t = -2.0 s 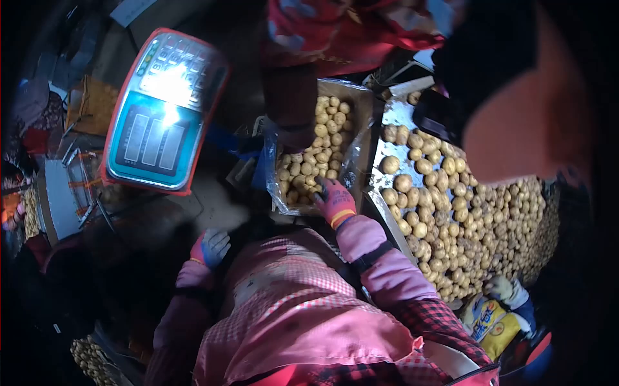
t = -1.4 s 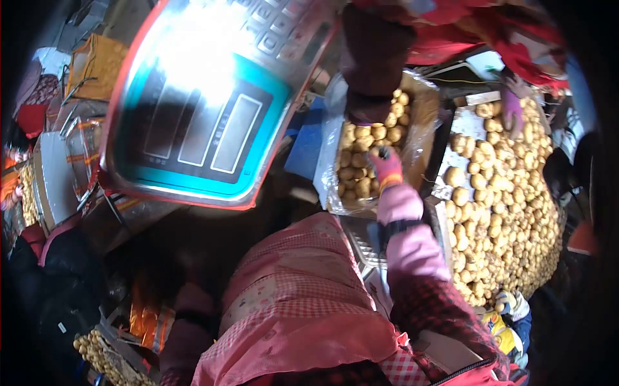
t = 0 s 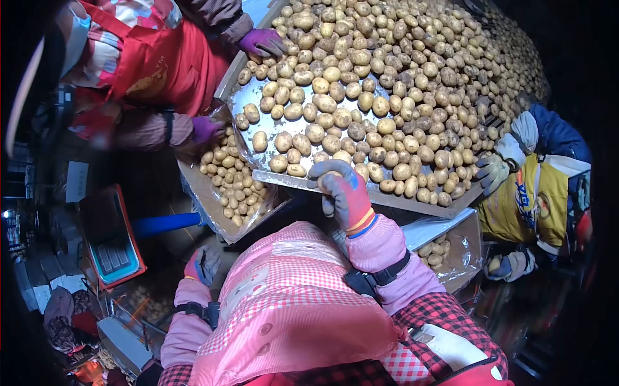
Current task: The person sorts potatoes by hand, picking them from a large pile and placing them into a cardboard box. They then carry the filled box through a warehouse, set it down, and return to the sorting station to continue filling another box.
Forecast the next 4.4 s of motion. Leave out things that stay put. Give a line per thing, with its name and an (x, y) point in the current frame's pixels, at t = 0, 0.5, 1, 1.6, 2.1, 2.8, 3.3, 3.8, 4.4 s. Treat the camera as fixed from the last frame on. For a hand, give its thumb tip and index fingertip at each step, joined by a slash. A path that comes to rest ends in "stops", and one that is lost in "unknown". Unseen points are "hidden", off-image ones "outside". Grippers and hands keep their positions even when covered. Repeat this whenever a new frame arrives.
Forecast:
large round potato: (329, 182) (339, 183) (439, 135) hidden hidden hidden hidden hidden hidden
left hand: (199, 248)/(208, 246) (199, 250)/(208, 248) (203, 248)/(213, 248) (201, 256)/(211, 255) (204, 249)/(213, 247) (207, 240)/(217, 240) (207, 241)/(217, 240) (198, 251)/(206, 249) (199, 277)/(208, 273)
right hand: (324, 175)/(314, 172) (333, 180)/(324, 179) (443, 149)/(441, 146) (442, 162)/(448, 150) (453, 187)/(455, 178) (401, 196)/(414, 184) (398, 192)/(408, 176) (411, 146)/(412, 131) (409, 143)/(418, 128)

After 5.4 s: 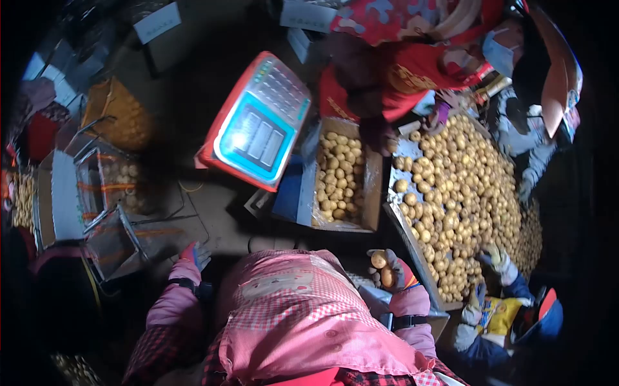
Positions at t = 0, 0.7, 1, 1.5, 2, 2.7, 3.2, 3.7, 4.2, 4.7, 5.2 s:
plastic-lined cardboard box of potatoes: (342, 176) (342, 176) (342, 176) (340, 180) (342, 170) (339, 163) (330, 174) (332, 175) (337, 176) (346, 194) (299, 226)
pair of potatoes: (383, 268) (422, 216) (441, 229) (418, 263) (390, 262) hidden hidden hidden hidden hidden hidden
left hand: (195, 238)/(202, 241) (222, 254)/(228, 249) (245, 238)/(251, 239) (309, 220)/(298, 226) (320, 199)/(321, 189) (229, 236)/(226, 228) (265, 243)/(261, 234) (267, 244)/(261, 238) (313, 210)/(298, 224) (317, 223)/(313, 230) (264, 262)/(263, 265)
right hand: (390, 251)/(371, 255) (425, 208)/(415, 200) (441, 220)/(438, 216) (420, 252)/(416, 249) (393, 251)/(390, 248) (393, 156)/(400, 141) (349, 154)/(354, 152) (318, 219)/(315, 207) (358, 139)/(366, 129) (353, 144)/(360, 136) (341, 194)/(350, 183)

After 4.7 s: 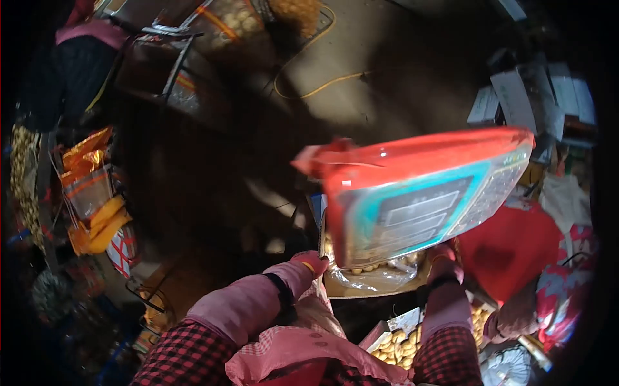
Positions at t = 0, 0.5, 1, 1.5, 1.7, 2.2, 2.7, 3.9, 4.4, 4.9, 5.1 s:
plastic-lined cardboard box of potatoes: (375, 270) (313, 246) (171, 219) (89, 144) (104, 73) outside outside outside outside outside outside
left hand: (328, 259)/(319, 254) (251, 241)/(248, 238) (119, 230)/(122, 225) (57, 205)/(62, 197) (54, 168)/(60, 162) outside outside outside outside outside outside
right hand: (429, 244)/(440, 243) (372, 263)/(387, 262) (238, 222)/(272, 215) (88, 95)/(148, 61) outside outside (472, 12)/(485, 41) (527, 43)/(529, 49) (531, 37)/(532, 40) (516, 2)/(517, 6) outside

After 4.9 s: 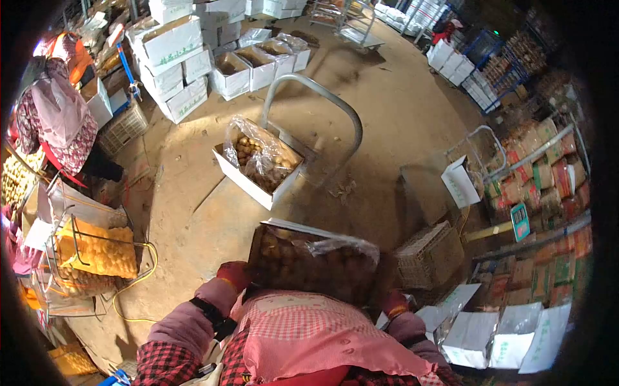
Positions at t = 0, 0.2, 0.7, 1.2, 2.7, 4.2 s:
plastic-lined cardboard box of potatoes: (319, 265) (314, 245) (289, 236) (292, 218) (300, 205) (300, 205)
left hand: (259, 275)/(251, 273) (255, 261)/(249, 260) (266, 283)/(258, 289) (282, 243)/(276, 257) (305, 95)/(291, 95) (304, 87)/(290, 91)
right hand: (378, 296)/(386, 296) (379, 259)/(383, 255) (338, 201)/(344, 200) (325, 189)/(330, 187) (398, 144)/(399, 150) (340, 148)/(337, 147)

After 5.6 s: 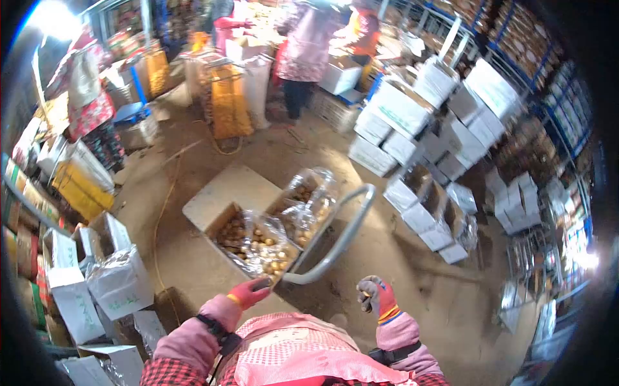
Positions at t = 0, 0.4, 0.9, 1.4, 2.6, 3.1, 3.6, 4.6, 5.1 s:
small yellow potato: (364, 293) (297, 232) (222, 152) (179, 103) outside hidden hidden hidden hidden
left hand: (266, 291)/(264, 279) (168, 296)/(170, 290) (122, 331)/(125, 335) (96, 231)/(95, 232) (117, 135)/(117, 138) (122, 124)/(123, 126) (138, 98)/(138, 101) (143, 95)/(142, 100) (157, 74)/(157, 78)
right hand: (363, 282)/(358, 285) (237, 228)/(233, 222) (173, 134)/(172, 137) (170, 83)/(167, 96) (183, 5)/outside (223, 24)/(231, 23) (213, 66)/(216, 70) (192, 61)/(195, 64) (202, 62)/(203, 65)

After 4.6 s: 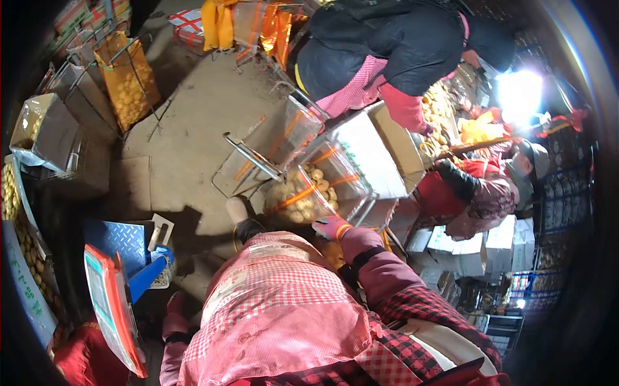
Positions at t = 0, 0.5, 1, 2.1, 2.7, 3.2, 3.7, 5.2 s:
left hand: (178, 296)/(177, 295) (167, 204)/(164, 205) (198, 127)/(197, 134) (204, 93)/(211, 97) (271, 117)/(268, 119) (240, 121)/(238, 125) (203, 143)/(208, 147) (102, 217)/(107, 215)
right hand: (311, 225)/(314, 228) (303, 176)/(302, 182) (301, 216)/(299, 223) (253, 227)/(249, 233) (174, 220)/(171, 226) (117, 131)/(117, 129) (94, 112)/(97, 110) (47, 89)/(50, 89)

